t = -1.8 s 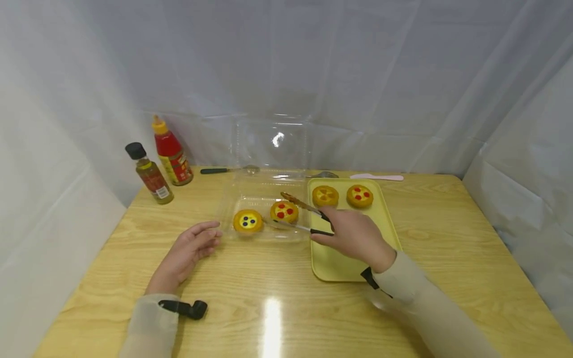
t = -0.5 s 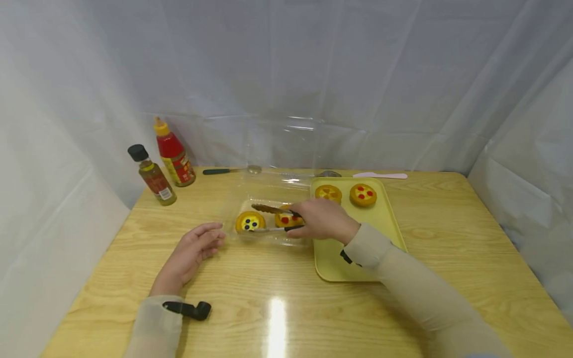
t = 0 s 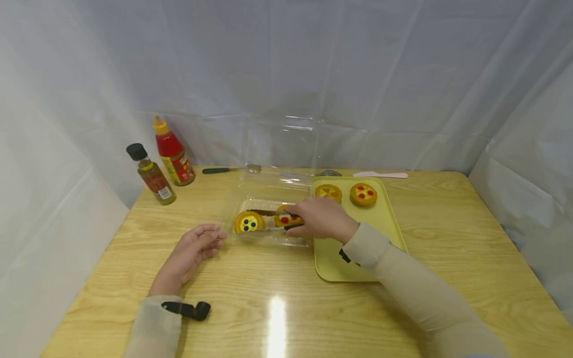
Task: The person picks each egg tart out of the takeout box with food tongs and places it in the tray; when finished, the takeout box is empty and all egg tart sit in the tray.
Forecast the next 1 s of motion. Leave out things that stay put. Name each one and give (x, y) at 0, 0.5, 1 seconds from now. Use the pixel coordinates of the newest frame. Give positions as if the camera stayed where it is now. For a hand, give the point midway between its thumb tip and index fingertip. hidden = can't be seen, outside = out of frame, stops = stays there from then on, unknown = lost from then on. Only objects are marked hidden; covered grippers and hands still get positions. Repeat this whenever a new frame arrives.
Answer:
metal food tongs with black handles: (277, 221) (280, 215) (297, 213)
egg tart with blueberries: (249, 224) (252, 217) (265, 212)
right hand: (279, 224) (283, 216) (300, 220)

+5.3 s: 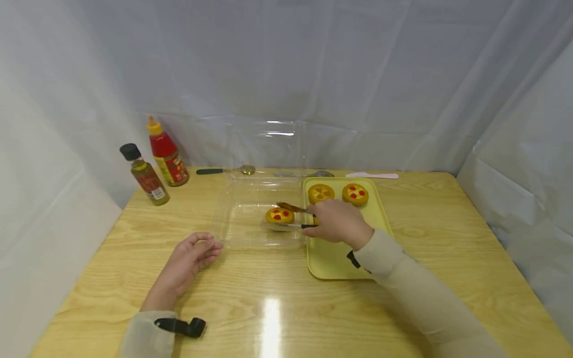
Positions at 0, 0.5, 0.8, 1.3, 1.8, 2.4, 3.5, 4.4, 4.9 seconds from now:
metal food tongs with black handles: (300, 218) (299, 217) (301, 216) (315, 210) (353, 211) (379, 224) (381, 230) (409, 215) (422, 217)
egg tart with red berries: (280, 217) (277, 216) (279, 212) (292, 205) (331, 202) (360, 213) (357, 226) stops
right hand: (298, 222) (297, 221) (301, 219) (316, 218) (356, 223) (380, 235) (379, 236) (406, 220) (417, 225)

